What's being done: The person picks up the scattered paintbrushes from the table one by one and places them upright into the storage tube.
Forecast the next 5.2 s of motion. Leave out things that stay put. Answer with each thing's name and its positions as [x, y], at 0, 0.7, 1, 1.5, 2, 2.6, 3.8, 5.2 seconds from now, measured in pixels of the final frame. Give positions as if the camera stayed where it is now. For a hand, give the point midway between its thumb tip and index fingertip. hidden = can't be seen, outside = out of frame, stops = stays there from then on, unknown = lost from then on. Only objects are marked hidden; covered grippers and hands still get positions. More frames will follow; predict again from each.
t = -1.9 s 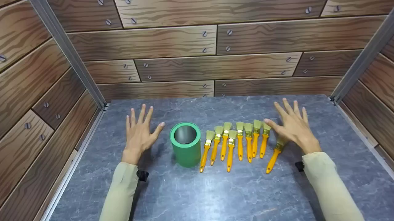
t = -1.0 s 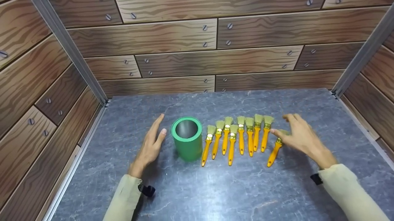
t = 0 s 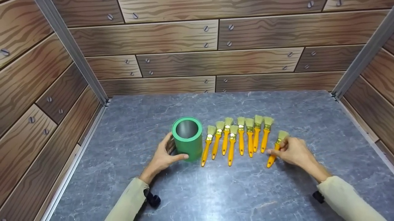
yellow-handled paintbrush: [277, 148] [278, 149] [278, 148] [275, 146] [263, 129] [240, 121] [199, 110] [185, 133]
right hand: [276, 152] [280, 154] [280, 153] [277, 151] [265, 135] [243, 128] [204, 118] [202, 122]

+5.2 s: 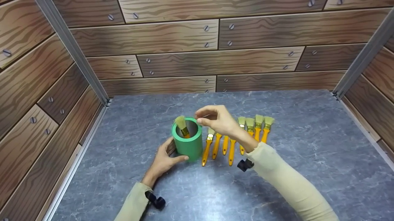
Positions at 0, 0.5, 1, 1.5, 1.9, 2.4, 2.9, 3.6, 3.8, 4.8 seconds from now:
yellow-handled paintbrush: [267, 133] [267, 133] [267, 133] [267, 133] [267, 133] [264, 133] [264, 133] [264, 132] [264, 130] [242, 114]
right hand: [202, 121] [222, 120] [243, 124] [257, 130] [264, 136] [267, 139] [269, 140] [269, 140] [270, 137] [251, 124]

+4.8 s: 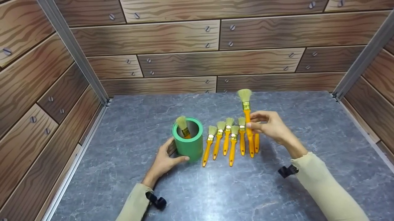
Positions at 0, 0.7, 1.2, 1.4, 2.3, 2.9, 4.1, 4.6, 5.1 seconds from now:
yellow-handled paintbrush: [247, 115] [228, 108] [212, 106] [206, 105] [188, 117] [188, 130] stops
right hand: [251, 125] [232, 120] [217, 118] [211, 117] [194, 127] [194, 127] [235, 123] [247, 129] [258, 135]

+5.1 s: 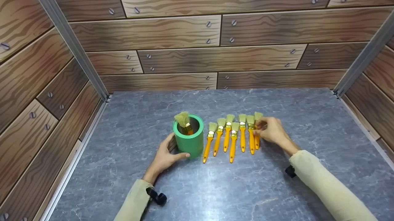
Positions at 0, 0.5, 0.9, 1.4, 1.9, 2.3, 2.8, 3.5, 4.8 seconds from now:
yellow-handled paintbrush: [257, 131] [261, 129] [260, 128] [257, 117] [245, 106] [234, 103] [221, 100] [200, 104] [187, 128]
right hand: [258, 132] [263, 134] [263, 135] [260, 124] [248, 114] [238, 112] [225, 110] [205, 113] [189, 123]

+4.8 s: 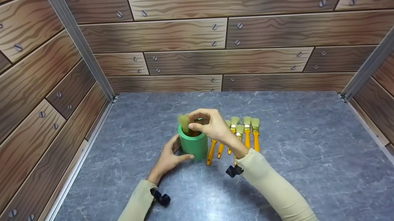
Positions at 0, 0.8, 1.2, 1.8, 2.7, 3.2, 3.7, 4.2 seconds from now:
right hand: [194, 125] [205, 123] [218, 122] [236, 125] [251, 137] [257, 142] [260, 144] [261, 146]

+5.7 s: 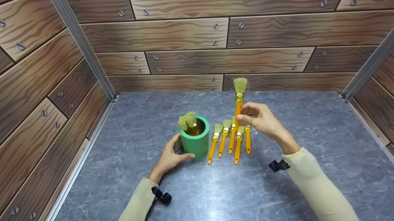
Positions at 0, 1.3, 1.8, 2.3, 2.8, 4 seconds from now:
yellow-handled paintbrush: [239, 106] [201, 109] [192, 126] [196, 129] stops
right hand: [242, 119] [206, 120] [201, 124] [206, 125] [218, 125] [250, 140]

